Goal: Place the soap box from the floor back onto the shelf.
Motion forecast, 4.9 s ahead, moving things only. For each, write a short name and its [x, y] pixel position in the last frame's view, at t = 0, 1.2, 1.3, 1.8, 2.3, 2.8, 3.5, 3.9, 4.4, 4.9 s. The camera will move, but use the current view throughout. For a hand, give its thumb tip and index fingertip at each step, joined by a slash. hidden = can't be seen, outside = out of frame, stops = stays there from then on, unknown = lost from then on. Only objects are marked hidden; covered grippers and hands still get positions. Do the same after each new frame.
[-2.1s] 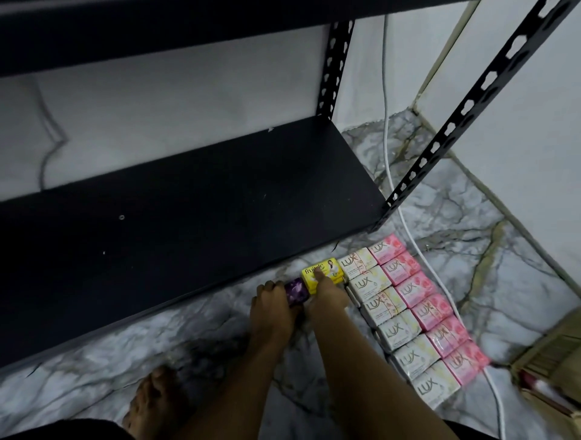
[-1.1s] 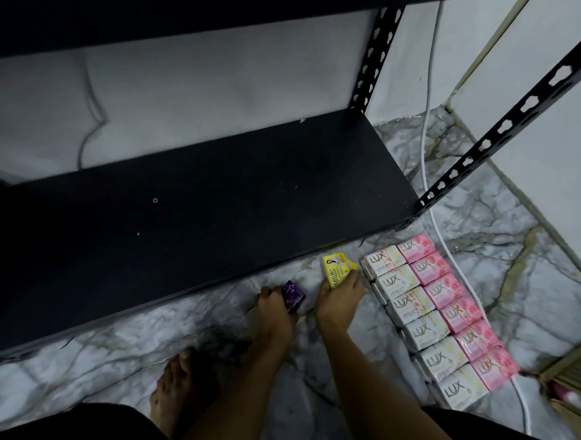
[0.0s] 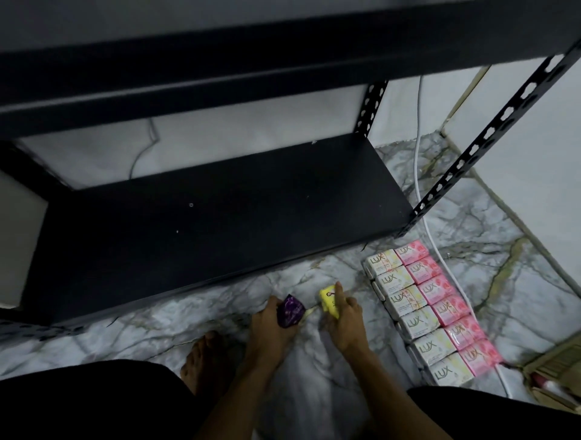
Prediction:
purple soap stack: [290, 311] outside outside outside outside outside stops
yellow soap stack: [330, 301] outside outside outside outside stops
white Lux soap stack: [450, 372] [450, 372] [450, 372] [450, 372] [450, 372] [450, 372] [450, 372] [450, 372] [446, 372] [394, 395]
pink Lux soap stack: [480, 357] [480, 357] [480, 357] [480, 357] [480, 357] [480, 357] [480, 357] [480, 357] [482, 354] [436, 396]
left hand: [306, 323]/[287, 311] outside outside outside outside [222, 21]/outside [479, 385]/[457, 356] [466, 392]/[448, 393] [453, 380]/[435, 378] [398, 407]/[384, 398]
right hand: [329, 314]/[343, 281] outside outside outside outside [345, 38]/outside [523, 367]/[521, 371] [483, 360]/[478, 373] [470, 343]/[472, 355] [436, 388]/[436, 405]

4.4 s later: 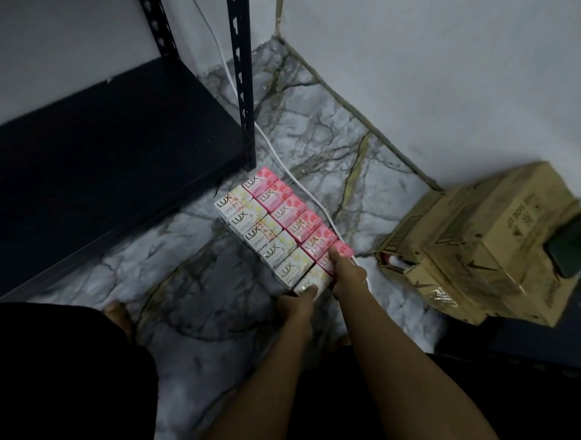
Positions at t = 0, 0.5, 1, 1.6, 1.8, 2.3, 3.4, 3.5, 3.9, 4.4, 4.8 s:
white Lux soap stack: [312, 283] [265, 326] [227, 352] [212, 335] [213, 337] [76, 280] hidden hidden hidden hidden hidden
pink Lux soap stack: [336, 256] [303, 308] [266, 314] [262, 313] [258, 304] [174, 238] hidden hidden hidden hidden hidden
left hand: [316, 289]/[305, 293] [268, 335]/[258, 332] [228, 367]/[216, 321] [209, 363]/[199, 330] [206, 359]/[206, 312] [101, 296]/[47, 246] unknown
right hand: [323, 251]/[329, 260] [297, 304]/[307, 316] [251, 317]/[272, 311] [242, 331]/[254, 311] [246, 325]/[250, 300] [144, 266]/[151, 236] unknown

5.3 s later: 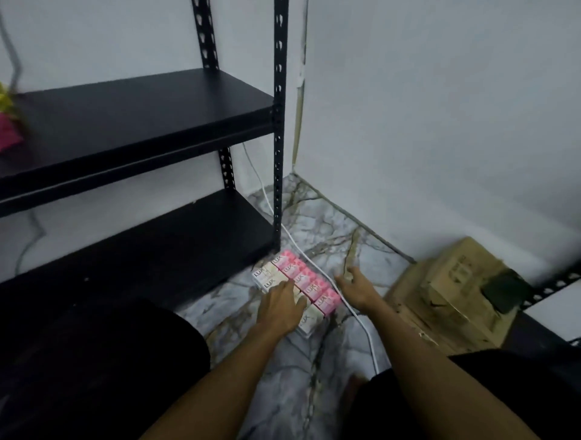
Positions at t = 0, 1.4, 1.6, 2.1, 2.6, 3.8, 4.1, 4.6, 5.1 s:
white Lux soap stack: [310, 320] [292, 372] [285, 375] [279, 370] [256, 366] outside outside outside outside
pink Lux soap stack: [328, 302] [298, 344] [295, 342] [295, 338] [285, 340] outside [69, 128] outside outside
left hand: [304, 296]/[293, 284] [294, 385]/[281, 371] [290, 383]/[283, 377] [290, 404]/[275, 386] [257, 377]/[244, 349] outside [13, 153]/outside outside outside
right hand: [333, 274]/[347, 268] [297, 342]/[298, 332] [291, 343]/[303, 330] [288, 354]/[302, 338] [279, 353]/[287, 337] outside [71, 146]/[60, 109] outside outside

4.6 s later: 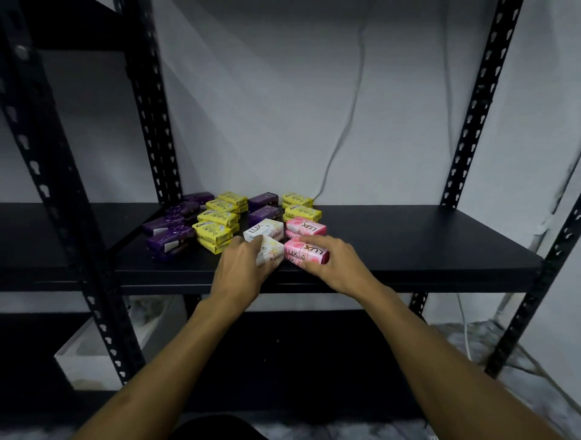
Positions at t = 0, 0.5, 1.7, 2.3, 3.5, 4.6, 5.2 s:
white Lux soap stack: [269, 251] [269, 238] [261, 241] stops
pink Lux soap stack: [306, 253] [300, 238] stops
white Lux soap stack: outside outside outside outside outside outside [367, 245]
pink Lux soap stack: outside outside outside outside outside outside [402, 242]
left hand: [278, 258]/[260, 233] [279, 241]/[262, 234] [428, 381]/[409, 345] outside outside outside/[383, 423] [373, 260]/[369, 223]
right hand: [303, 263]/[299, 236] [292, 249]/[301, 236] [474, 399]/[484, 379] outside outside outside/[432, 430] [393, 255]/[410, 236]

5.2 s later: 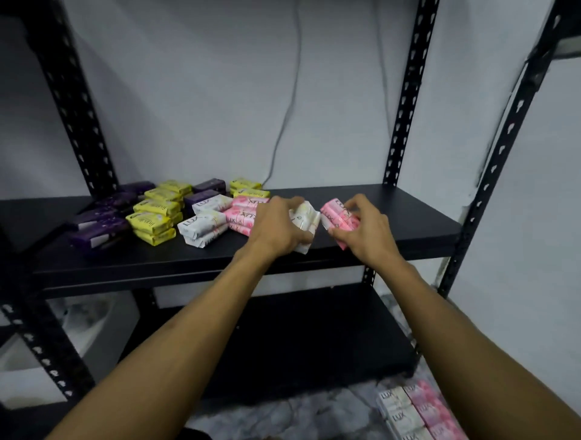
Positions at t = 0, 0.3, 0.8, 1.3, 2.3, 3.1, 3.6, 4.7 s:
white Lux soap stack: [305, 223] [306, 224] [299, 212] [290, 202] [278, 187] stops
pink Lux soap stack: [339, 219] [339, 226] [327, 214] [312, 192] [306, 187] stops
white Lux soap stack: [418, 436] [418, 436] [418, 436] [418, 436] [418, 436] [418, 436] outside outside
pink Lux soap stack: [445, 431] [445, 431] [445, 431] [445, 431] [445, 431] [445, 431] [444, 436] outside
left hand: [310, 237]/[307, 202] [314, 232]/[302, 196] [302, 220]/[305, 207] [295, 191]/[293, 184] [342, 227]/[332, 222] [408, 414]/[398, 403] outside outside
right hand: [330, 232]/[345, 213] [332, 234]/[341, 212] [327, 222]/[328, 205] [309, 197]/[311, 185] [348, 221]/[346, 214] outside [449, 421]/[454, 422] outside

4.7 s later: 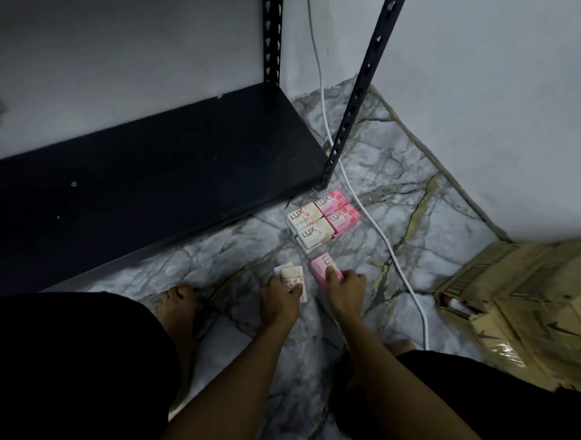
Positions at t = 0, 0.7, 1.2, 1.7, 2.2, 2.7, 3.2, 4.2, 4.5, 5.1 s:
white Lux soap stack: [291, 280] [293, 266] [224, 216] hidden outside outside outside outside hidden hidden
pink Lux soap stack: [325, 269] [322, 267] [271, 221] hidden outside outside outside outside hidden hidden
left hand: [300, 284]/[283, 283] [303, 282]/[291, 251] [244, 232]/[213, 179] unknown
right hand: [333, 268]/[341, 273] [320, 283]/[329, 261] [265, 239]/[272, 209] unknown

